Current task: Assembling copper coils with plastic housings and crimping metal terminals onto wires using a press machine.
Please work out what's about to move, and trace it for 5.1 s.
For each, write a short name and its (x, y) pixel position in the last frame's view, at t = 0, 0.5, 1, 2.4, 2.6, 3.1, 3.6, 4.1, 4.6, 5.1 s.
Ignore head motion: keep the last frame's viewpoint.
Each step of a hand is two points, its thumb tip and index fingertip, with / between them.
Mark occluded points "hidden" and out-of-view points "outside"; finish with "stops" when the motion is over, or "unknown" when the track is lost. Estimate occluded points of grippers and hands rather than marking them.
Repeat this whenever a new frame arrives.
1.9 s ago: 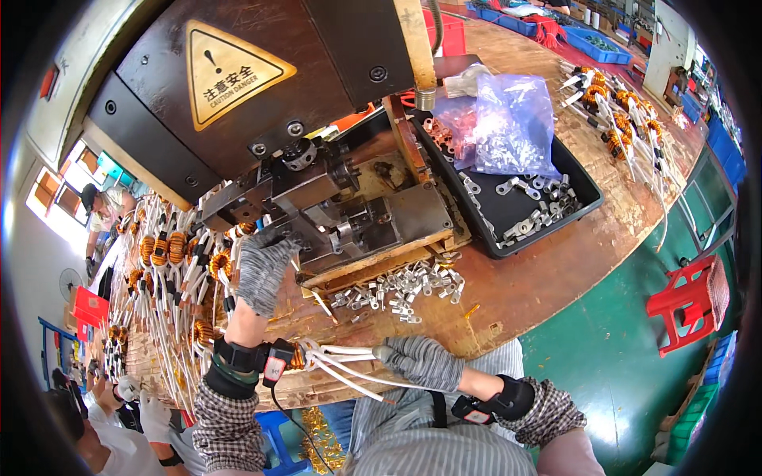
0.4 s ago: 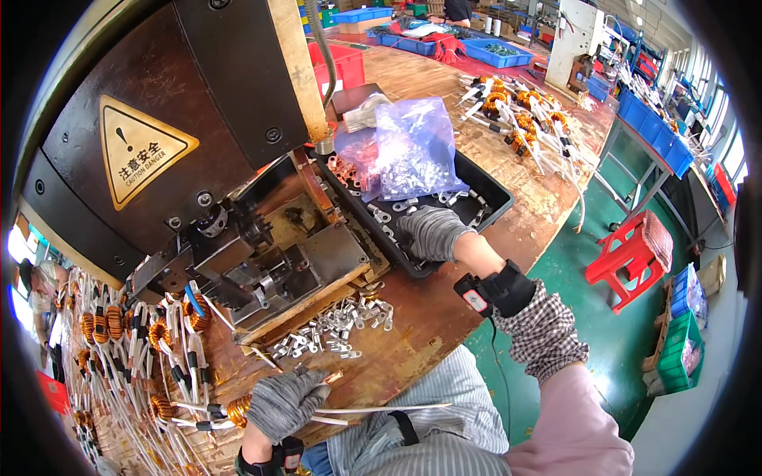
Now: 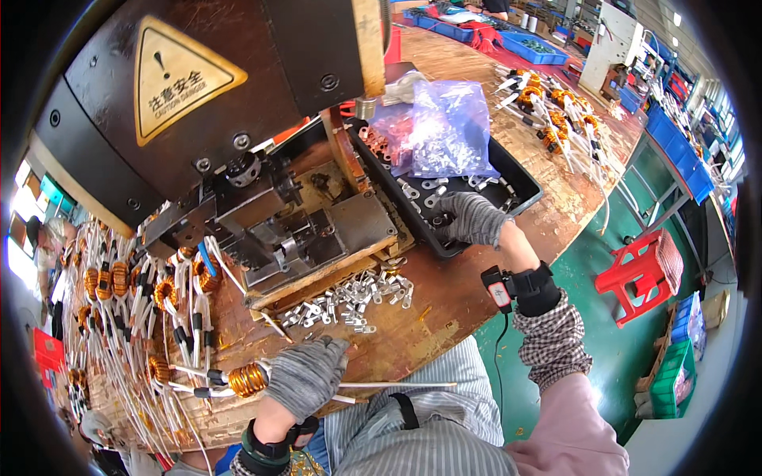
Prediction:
copper toroidal coil with white leads: (248, 380) (247, 380) (246, 379) (246, 378) (245, 379) (245, 379) (244, 383) (314, 383) (304, 377) (251, 382)
large silver ring terminal: hidden (466, 241) (368, 342) (364, 338) (363, 336) (361, 336) (353, 341) hidden hidden hidden
left hand: (342, 363)/(340, 348) (346, 353)/(344, 341) (345, 352)/(341, 338) (344, 350)/(341, 337) (343, 353)/(341, 337) (348, 350)/(344, 336) (345, 356)/(343, 335) (307, 355)/(312, 332) (288, 356)/(292, 333) (240, 367)/(236, 340)
right hand: (438, 230)/(434, 219) (458, 217)/(444, 199) (377, 335)/(367, 336) (377, 333)/(364, 336) (375, 327)/(362, 332) (368, 324)/(359, 329) (363, 324)/(360, 325) (335, 336)/(340, 328) (327, 334)/(330, 334) (322, 329)/(325, 329)

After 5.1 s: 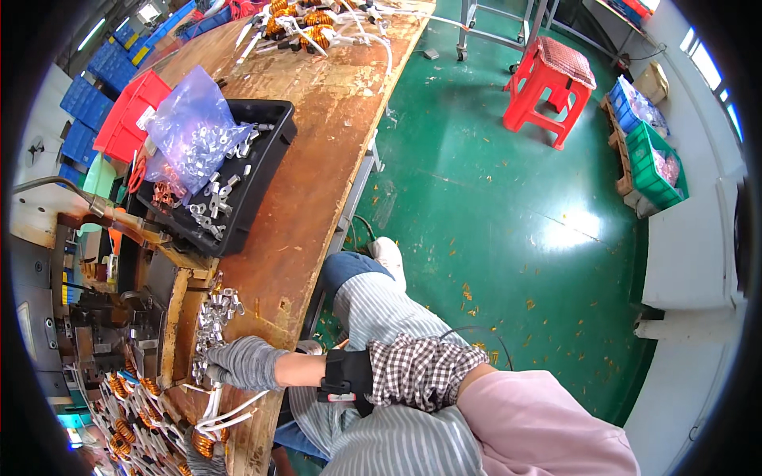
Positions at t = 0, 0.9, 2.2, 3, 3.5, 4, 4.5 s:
copper toroidal coil with white leads: (208, 440) (206, 441) (174, 461) (133, 412) (135, 410) (147, 412) (144, 416)
large silver ring terminal: hidden hidden hidden (155, 327) (158, 323) (174, 318) (169, 320)
left hand: (204, 433)/(186, 415) (214, 410)/(193, 394) (191, 402)/(163, 390) (159, 413)/(137, 405) (159, 413)/(142, 404) (160, 414)/(143, 406) (160, 417)/(136, 411)
right hand: (215, 370)/(222, 367) (221, 370)/(227, 364) (200, 378)/(196, 367) (145, 317)/(142, 313) (148, 312)/(147, 309) (160, 232)/(162, 229) (204, 191)/(207, 187)

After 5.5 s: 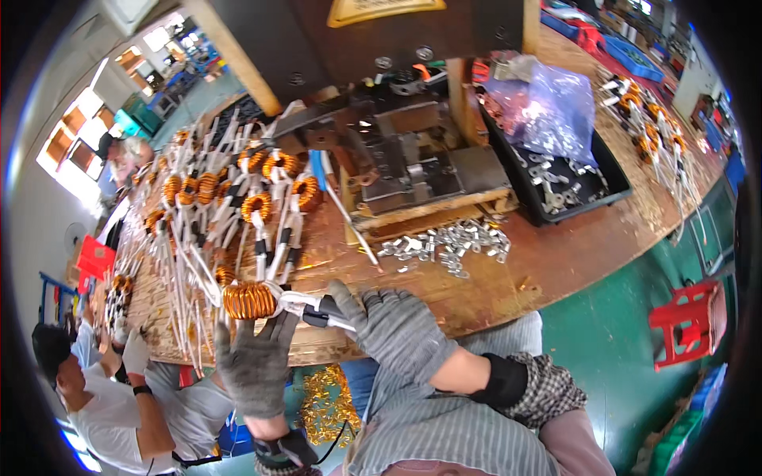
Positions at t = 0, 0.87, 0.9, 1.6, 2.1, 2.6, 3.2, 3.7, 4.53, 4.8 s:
copper toroidal coil with white leads: (249, 301) (308, 296) (309, 295) (315, 293) stops
small silver ring terminal: hidden hidden hidden (450, 319) (444, 321) (438, 317) (437, 312) (438, 314) (427, 315) (423, 315)
left hand: (215, 325)/(255, 292) (405, 327)/(407, 305) (407, 327)/(409, 305) (422, 326)/(428, 314) (422, 315)/(426, 309) (420, 306)/(424, 304) (422, 316)/(427, 306) (426, 315)/(431, 308) (414, 328)/(422, 310) (413, 323)/(423, 307)
right hand: (347, 333)/(341, 279) (455, 283)/(459, 269) (456, 283)/(459, 269) (454, 332)/(454, 314) (448, 334)/(449, 317) (441, 330)/(442, 313) (439, 327)/(444, 307) (443, 330)/(440, 307) (441, 328)/(434, 308) (443, 335)/(438, 305)

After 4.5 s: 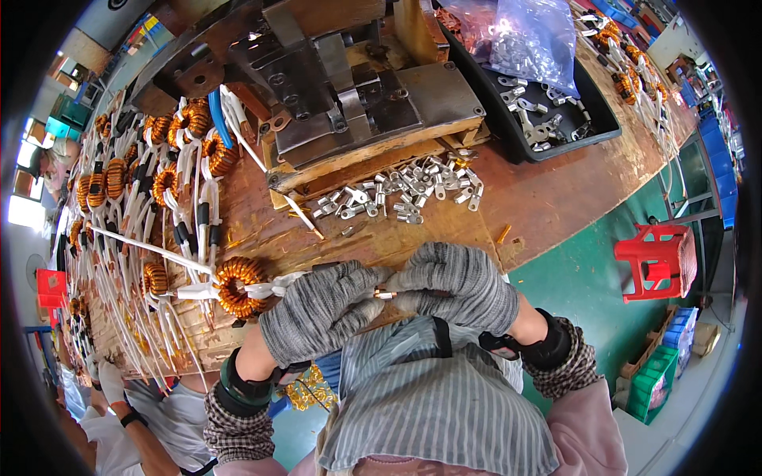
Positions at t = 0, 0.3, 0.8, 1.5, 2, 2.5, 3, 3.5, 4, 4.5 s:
copper toroidal coil with white leads: (242, 287) (242, 288) (222, 278) (239, 282) (237, 286) (240, 284) stops
small silver ring terminal: (387, 294) (381, 291) (317, 206) (366, 236) (372, 244) (366, 242) stops
left hand: (373, 310)/(379, 283) (370, 304)/(380, 280) (306, 240)/(306, 214) (379, 296)/(389, 268) (402, 307)/(407, 291) (402, 302)/(404, 292) (407, 292)/(405, 280) (408, 294)/(409, 275) stops
right hand: (408, 308)/(396, 284) (413, 318)/(400, 280) (412, 283)/(411, 265) (414, 290)/(418, 274) (415, 224)/(411, 211) (425, 239)/(423, 218) (429, 303)/(432, 284) (425, 295)/(428, 276) (424, 294)/(426, 277) (421, 298)/(422, 279)

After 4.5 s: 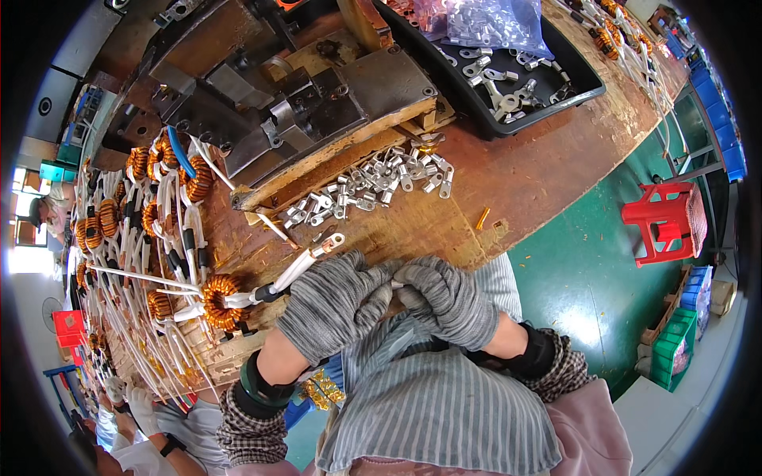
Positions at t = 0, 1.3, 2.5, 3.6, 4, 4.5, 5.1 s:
copper toroidal coil with white leads: (224, 301) (227, 307) (229, 304) (141, 386) (134, 306) (135, 280) (139, 265)
small silver ring terminal: (333, 242) (352, 246) (334, 272) (319, 246) (291, 188) (321, 211) (336, 179)
small silver ring terminal: (396, 284) (406, 273) (396, 268) (392, 275) (385, 272) (400, 302) (408, 276)
left hand: (387, 296)/(386, 269) (190, 252)/(201, 230) (195, 157)/(222, 151) (168, 423)/(169, 341) (134, 344)/(136, 277) (138, 322)/(159, 243) (147, 313)/(163, 236)
right hand: (401, 296)/(397, 277) (295, 283)/(285, 283) (285, 307)/(291, 315) (200, 318)/(184, 318) (389, 189)/(370, 132) (316, 234)/(284, 204) (362, 166)/(363, 188)

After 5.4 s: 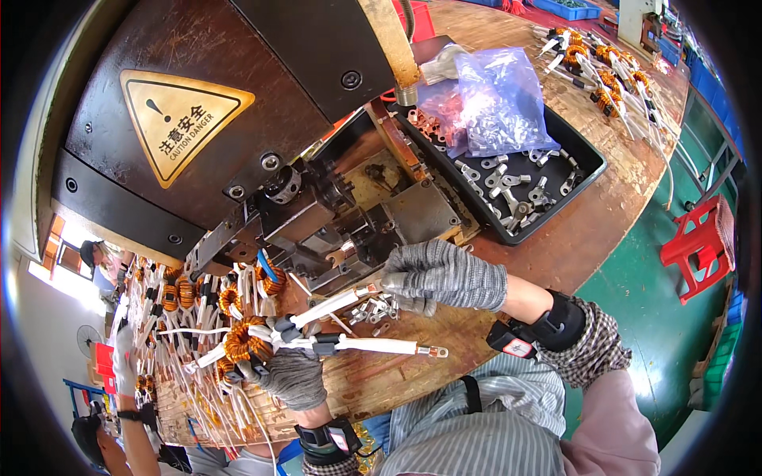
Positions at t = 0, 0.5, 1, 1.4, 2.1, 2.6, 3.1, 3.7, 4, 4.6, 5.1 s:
copper toroidal coil with white leads: (249, 342) (244, 337) (243, 329) (244, 329) (246, 330) (243, 348) (238, 374) (231, 370) (226, 378) (216, 374) (219, 361)
small silver ring terminal: (377, 287) (364, 267) (355, 249) (353, 250) (360, 247) (380, 270) (380, 334) (381, 390) (365, 396) (373, 376) (364, 342)
small silver ring terminal: (437, 352) (410, 387) (406, 368) (408, 368) (410, 361) (445, 366) (453, 352) (406, 301) (391, 306) (381, 284) (356, 250)
left hand: (236, 363)/(255, 320) (237, 355)/(253, 312) (239, 343)/(251, 307) (240, 343)/(253, 307) (242, 342)/(255, 305) (236, 374)/(270, 319) (257, 403)/(264, 333) (236, 389)/(235, 343) (233, 393)/(229, 345) (249, 399)/(230, 332) (244, 375)/(228, 330)
right hand: (387, 286)/(392, 294) (370, 260)/(373, 268) (365, 239)/(366, 248) (361, 241)/(364, 246) (421, 226)/(433, 244) (393, 276)/(408, 270) (380, 278)/(391, 250) (397, 388)/(388, 372) (407, 297)/(401, 316) (391, 271)/(397, 289) (361, 238)/(367, 254)

